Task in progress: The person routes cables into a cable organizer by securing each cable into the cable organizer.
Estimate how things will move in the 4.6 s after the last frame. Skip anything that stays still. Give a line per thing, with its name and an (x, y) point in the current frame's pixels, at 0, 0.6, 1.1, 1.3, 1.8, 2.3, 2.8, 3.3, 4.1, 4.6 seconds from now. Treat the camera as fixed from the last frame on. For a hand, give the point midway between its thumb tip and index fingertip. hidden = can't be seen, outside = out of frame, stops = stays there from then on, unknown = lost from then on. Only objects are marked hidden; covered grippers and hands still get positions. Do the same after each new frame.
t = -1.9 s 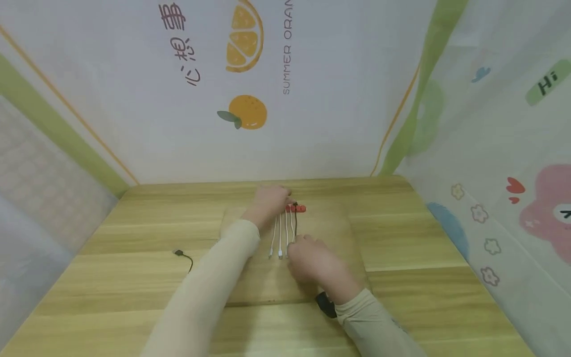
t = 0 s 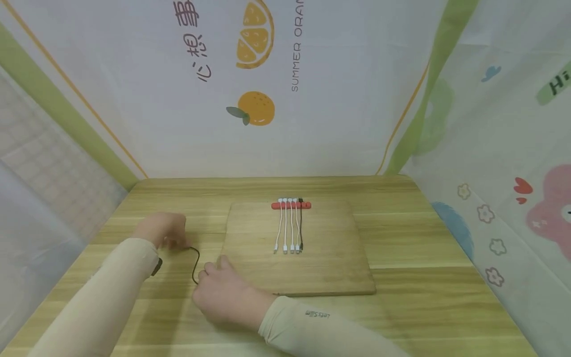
short black USB cable: (195, 265) (194, 266) (193, 266) (193, 266) (194, 262) (195, 238) (211, 224) (238, 212) (286, 198) (306, 203)
left hand: (178, 245) (180, 244) (181, 243) (180, 243) (185, 239) (185, 217) (199, 201) (223, 183) (275, 172) (297, 175)
right hand: (200, 306) (195, 310) (191, 323) (192, 322) (191, 321) (198, 297) (214, 277) (242, 252) (290, 235) (308, 239)

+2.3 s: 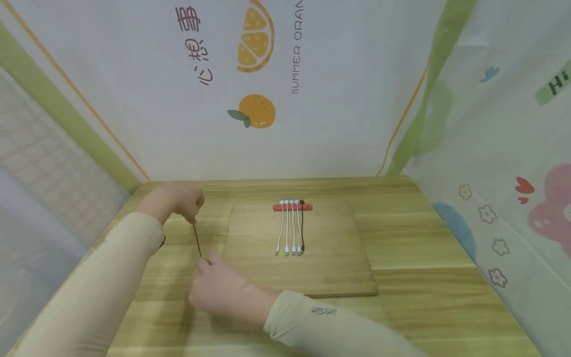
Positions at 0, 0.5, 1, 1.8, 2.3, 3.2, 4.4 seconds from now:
short black USB cable: (197, 240) (213, 225) (239, 214) (287, 199) (307, 204) (311, 222) (309, 223)
left hand: (188, 218) (201, 203) (224, 185) (276, 174) (298, 176) (304, 201) (302, 197)
right hand: (200, 299) (216, 278) (244, 253) (291, 236) (310, 240) (311, 247) (308, 252)

